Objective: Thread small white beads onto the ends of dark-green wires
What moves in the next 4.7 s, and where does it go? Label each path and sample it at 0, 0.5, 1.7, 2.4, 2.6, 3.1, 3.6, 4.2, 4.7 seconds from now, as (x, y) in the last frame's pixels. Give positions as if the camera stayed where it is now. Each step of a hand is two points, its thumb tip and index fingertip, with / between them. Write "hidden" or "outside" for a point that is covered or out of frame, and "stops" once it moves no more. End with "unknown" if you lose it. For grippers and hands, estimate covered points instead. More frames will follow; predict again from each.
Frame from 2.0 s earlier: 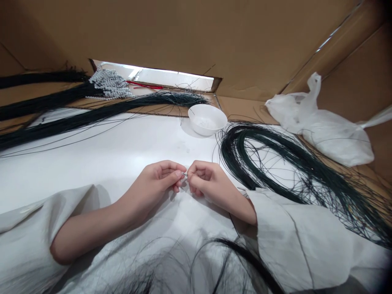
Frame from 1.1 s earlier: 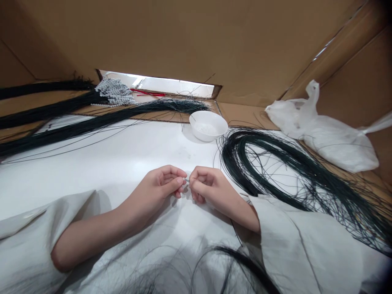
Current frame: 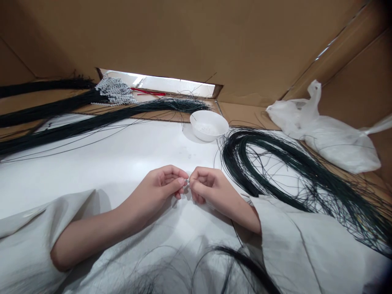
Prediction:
left hand: (188, 181)/(189, 182) (188, 179)/(190, 182) (184, 178)/(186, 181) (183, 180)/(188, 181) (181, 179)/(188, 182) (180, 182)/(185, 182) (174, 164)/(178, 158) (179, 153)/(181, 157) (184, 178)/(184, 180)
right hand: (193, 189)/(193, 191) (193, 189)/(190, 190) (189, 188)/(188, 191) (187, 186)/(188, 190) (184, 183)/(187, 190) (185, 187)/(186, 188) (188, 183)/(189, 184) (188, 182)/(191, 183) (189, 185)/(190, 186)

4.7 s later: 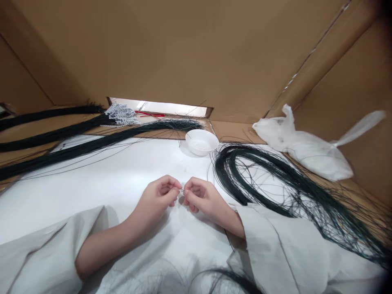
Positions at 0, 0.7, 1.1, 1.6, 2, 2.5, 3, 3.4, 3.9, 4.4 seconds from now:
left hand: (180, 189)/(181, 191) (180, 188)/(185, 189) (182, 188)/(184, 188) (183, 188)/(184, 190) (183, 189)/(185, 190) (183, 189)/(186, 191) (179, 190)/(182, 190) (179, 190)/(183, 189) (177, 163)/(180, 162) (181, 161)/(182, 164)
right hand: (185, 196)/(186, 196) (187, 196)/(187, 196) (187, 195)/(187, 197) (188, 197)/(187, 197) (189, 197)/(187, 197) (186, 195)/(187, 198) (183, 193)/(183, 193) (187, 197)/(186, 192) (185, 187)/(187, 190) (185, 189)/(187, 192)

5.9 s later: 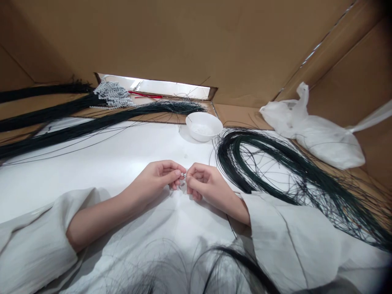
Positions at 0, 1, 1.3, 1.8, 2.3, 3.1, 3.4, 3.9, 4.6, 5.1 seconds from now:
left hand: (185, 172)/(187, 174) (185, 173)/(187, 173) (186, 173)/(186, 173) (186, 173)/(187, 174) (186, 173)/(187, 174) (185, 173)/(187, 175) (183, 173)/(186, 173) (181, 177)/(185, 175) (179, 147)/(181, 145) (178, 150)/(182, 151)

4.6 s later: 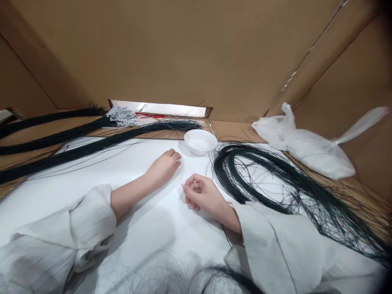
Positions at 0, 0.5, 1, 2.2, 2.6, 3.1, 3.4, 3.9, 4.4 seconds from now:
left hand: (178, 161)/(180, 159) (177, 163)/(181, 164) (183, 184)/(185, 186) (185, 184)/(188, 185) (186, 184)/(188, 185) (185, 184)/(186, 185) (183, 186)/(186, 188) (182, 187)/(185, 185) (181, 186)/(183, 180)

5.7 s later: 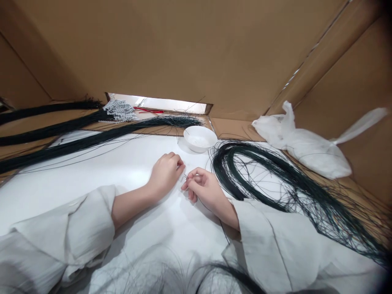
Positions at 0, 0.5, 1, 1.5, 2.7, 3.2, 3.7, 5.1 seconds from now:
left hand: (183, 165)/(183, 167) (180, 177)/(179, 177) (180, 179)/(181, 178) (181, 178)/(182, 178) (183, 179)/(185, 178) stops
right hand: (189, 184)/(190, 180) (188, 186)/(187, 184) (186, 186)/(182, 184) (185, 184)/(184, 187) (188, 186)/(188, 189) stops

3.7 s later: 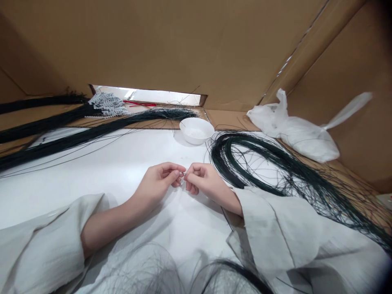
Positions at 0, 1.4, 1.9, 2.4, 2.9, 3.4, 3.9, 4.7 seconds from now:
left hand: (182, 172)/(185, 172) (182, 172)/(184, 172) (183, 172)/(185, 173) (182, 172)/(185, 173) (183, 172)/(185, 172) (180, 174)/(184, 170) (181, 173)/(184, 169) (178, 179)/(187, 177)

